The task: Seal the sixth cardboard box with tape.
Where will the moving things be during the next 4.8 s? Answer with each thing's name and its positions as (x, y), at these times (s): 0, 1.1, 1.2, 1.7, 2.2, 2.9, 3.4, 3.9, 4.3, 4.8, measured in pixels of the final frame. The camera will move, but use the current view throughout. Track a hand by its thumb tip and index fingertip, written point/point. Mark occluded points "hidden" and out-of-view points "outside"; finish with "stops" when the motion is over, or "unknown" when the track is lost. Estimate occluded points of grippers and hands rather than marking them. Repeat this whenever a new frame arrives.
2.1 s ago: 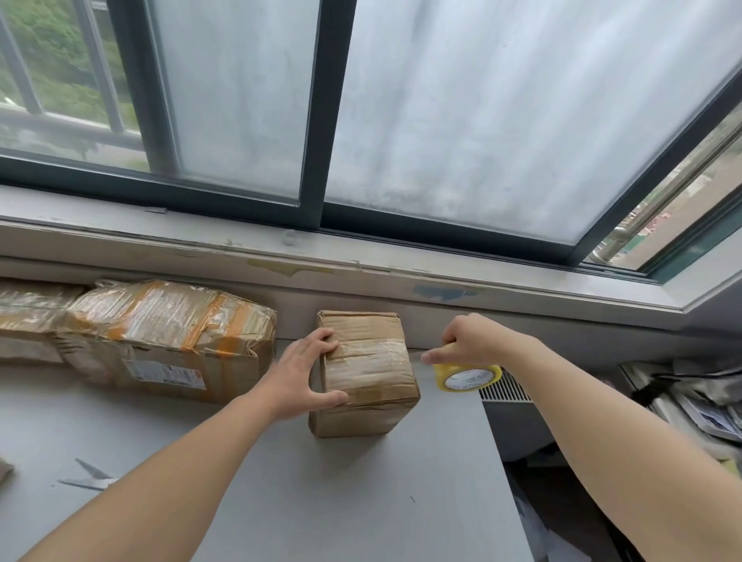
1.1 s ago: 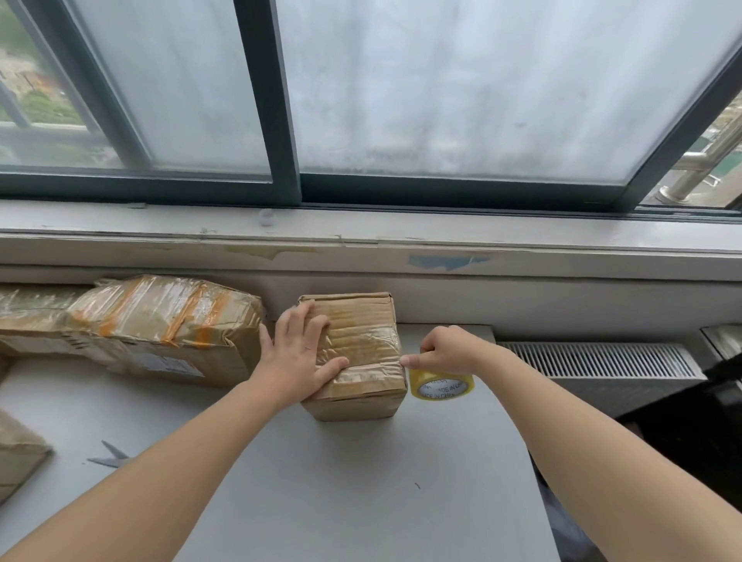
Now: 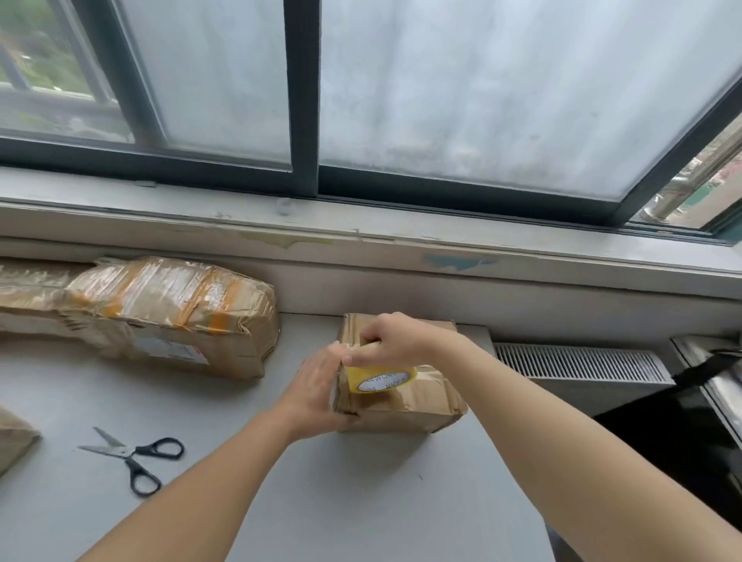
small brown cardboard box: (400, 388) (390, 355) (390, 353) (391, 348) (397, 349) (398, 353) stops
yellow roll of clear packing tape: (380, 375) (488, 358) (488, 358) (488, 350) (482, 346) (482, 335) (490, 358) (490, 360) (483, 385) (477, 407)
left hand: (361, 420)/(357, 351) (356, 404)/(346, 345) (357, 404)/(348, 344) (350, 362)/(352, 349) (384, 313)/(371, 305) (412, 317)/(389, 295) (410, 317)/(391, 294) (394, 373)/(332, 335) (363, 359)/(348, 318) (357, 358)/(347, 320)
right hand: (342, 356)/(383, 355) (444, 338)/(483, 343) (446, 339)/(484, 345) (452, 337)/(487, 340) (452, 335)/(487, 337) (456, 328)/(489, 323) (450, 342)/(483, 348) (441, 346)/(479, 353) (432, 362)/(469, 375) (442, 368)/(473, 395)

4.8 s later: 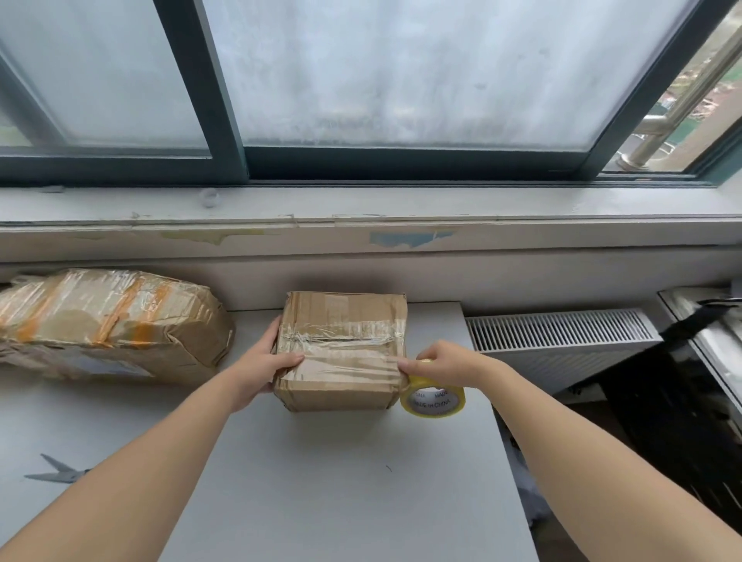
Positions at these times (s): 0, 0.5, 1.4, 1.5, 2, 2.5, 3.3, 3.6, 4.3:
small brown cardboard box: (342, 349) (291, 338) (291, 355) (291, 354) (289, 348) (294, 341) (281, 338) (301, 331) (293, 351)
yellow roll of clear packing tape: (432, 395) (357, 365) (242, 368) (247, 369) (352, 351) (410, 362) (385, 356) (369, 339) (333, 355)
left hand: (304, 356)/(293, 315) (238, 351)/(231, 327) (253, 341)/(257, 318) (248, 338)/(257, 315) (250, 338)/(258, 316) (247, 335)/(253, 310) (252, 352)/(245, 318) (249, 367)/(245, 344) (249, 364)/(278, 370)
right hand: (392, 359)/(430, 382) (314, 337)/(358, 336) (217, 346)/(249, 367) (219, 344)/(253, 367) (287, 351)/(334, 336) (351, 345)/(398, 344) (335, 341)/(379, 346) (320, 325)/(373, 321) (278, 352)/(327, 339)

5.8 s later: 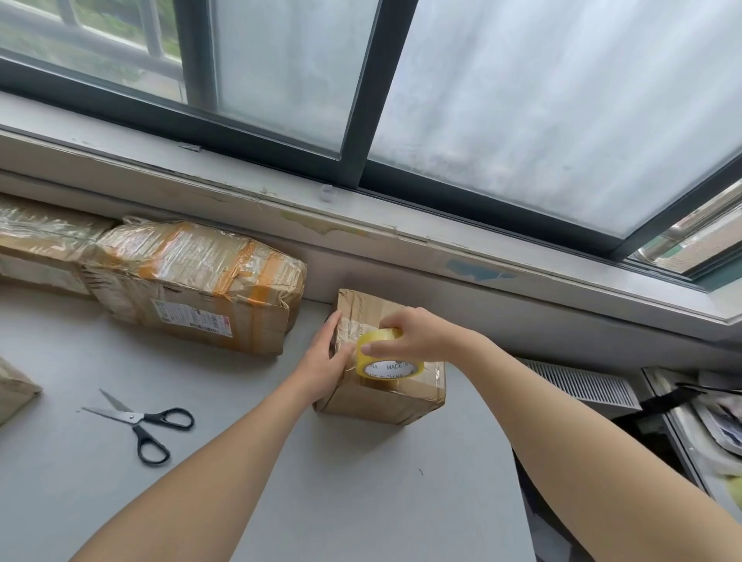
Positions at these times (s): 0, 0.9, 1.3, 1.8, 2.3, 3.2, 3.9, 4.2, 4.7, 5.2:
small brown cardboard box: (380, 369) (395, 358) (400, 358) (403, 359) (398, 355) (425, 384) (440, 371) stops
yellow roll of clear packing tape: (388, 357) (493, 370) (467, 371) (463, 375) (467, 365) (420, 341) (494, 330) (499, 327) (490, 328) (490, 338)
left hand: (350, 339)/(339, 308) (351, 341)/(346, 313) (376, 350)/(357, 338) (430, 352)/(402, 288) (466, 369)/(448, 314) (408, 355)/(386, 311) (416, 355)/(404, 320) (424, 353)/(409, 318) (418, 355)/(406, 321) (442, 343)/(422, 312)
right hand: (359, 346)/(381, 345) (460, 352)/(486, 358) (443, 351)/(460, 363) (443, 352)/(458, 365) (450, 346)/(466, 358) (383, 311)/(414, 318) (462, 312)/(499, 318) (476, 321)/(509, 318) (466, 322)/(496, 320) (462, 322)/(490, 331)

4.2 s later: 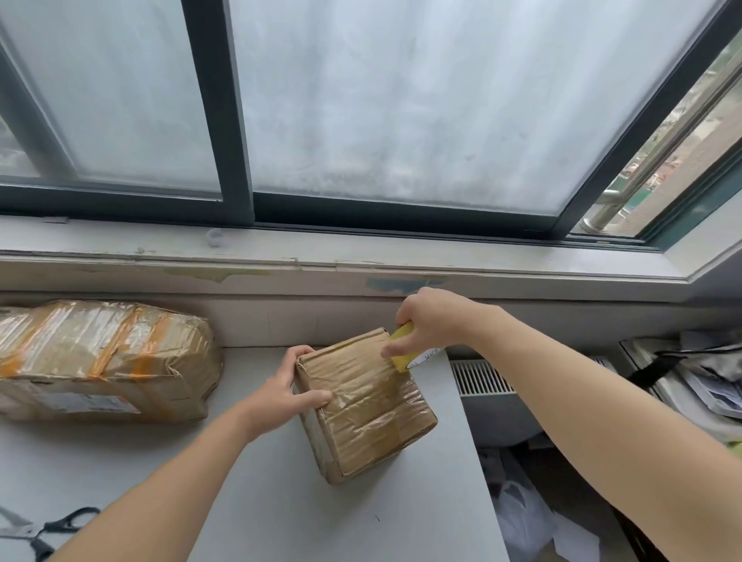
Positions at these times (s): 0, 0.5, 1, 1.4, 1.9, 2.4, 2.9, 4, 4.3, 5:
small brown cardboard box: (364, 403) (365, 402) (368, 405) (334, 425) (339, 433) (338, 437) (322, 446) (326, 451) (327, 453) (329, 457)
yellow roll of clear packing tape: (412, 350) (415, 348) (419, 357) (393, 372) (391, 352) (303, 391) (373, 381) (427, 417) (433, 409) (427, 432)
left hand: (331, 397)/(319, 357) (328, 399)/(320, 359) (357, 378)/(339, 345) (392, 371)/(365, 345) (380, 367)/(363, 350) (315, 417)/(297, 373) (278, 436)/(276, 392) (283, 432)/(281, 389) (285, 431)/(280, 393) (293, 408)/(284, 408)
right hand: (383, 349)/(422, 337) (385, 348)/(424, 336) (383, 348)/(420, 348) (365, 356)/(392, 366) (360, 330)/(400, 335) (271, 376)/(309, 368) (329, 375)/(372, 371) (377, 401)/(420, 410) (385, 389)/(424, 403) (380, 409)/(419, 423)

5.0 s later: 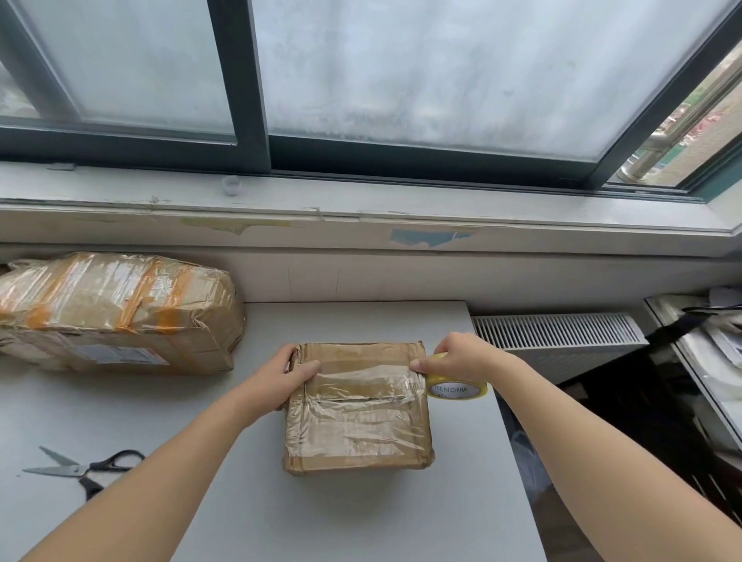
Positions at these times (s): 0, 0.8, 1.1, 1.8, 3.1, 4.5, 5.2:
small brown cardboard box: (358, 407) (357, 415) (357, 414) (356, 414) (328, 393) (314, 379) (320, 380)
yellow roll of clear packing tape: (456, 384) (450, 382) (450, 382) (448, 384) (273, 342) (357, 318) (361, 314)
left hand: (321, 360)/(311, 360) (410, 380)/(383, 356) (409, 379)/(381, 354) (404, 353)/(389, 347) (309, 357)/(299, 328) (258, 324)/(276, 303) (273, 341)/(274, 310)
right hand: (408, 362)/(447, 375) (406, 363)/(430, 372) (407, 363)/(432, 373) (404, 363)/(432, 373) (228, 331)/(265, 318) (317, 313)/(335, 296) (313, 309)/(343, 300)

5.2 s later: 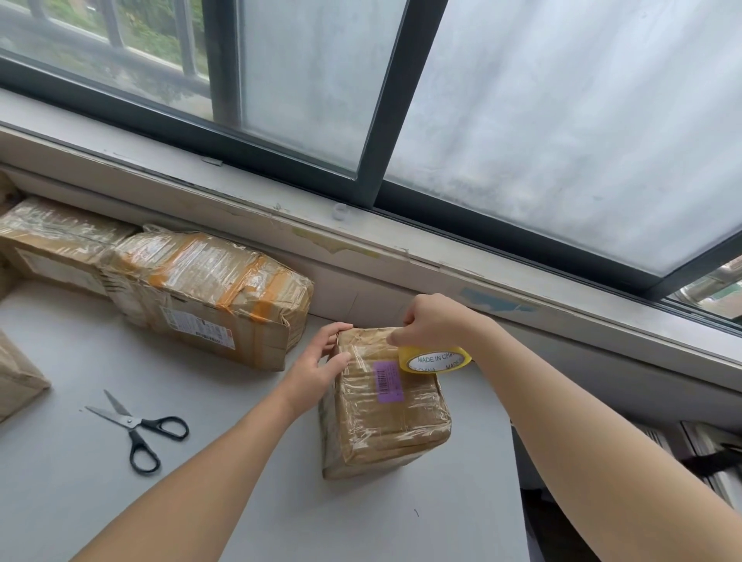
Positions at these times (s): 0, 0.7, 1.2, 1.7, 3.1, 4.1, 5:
small brown cardboard box: (383, 403) (390, 402) (396, 399) (398, 397) (347, 405) (377, 485) (382, 443)
yellow roll of clear packing tape: (435, 355) (446, 349) (480, 353) (473, 367) (425, 359) (355, 417) (446, 406)
left hand: (351, 355)/(355, 329) (351, 356)/(355, 333) (356, 350)/(363, 329) (354, 349)/(364, 329) (325, 336)/(322, 317) (350, 442)/(351, 384) (363, 410)/(360, 360)
right hand: (391, 337)/(421, 337) (397, 332)/(435, 337) (436, 335)/(477, 337) (431, 346)/(469, 355) (386, 336)/(424, 342) (338, 386)/(372, 404) (410, 369)/(453, 389)

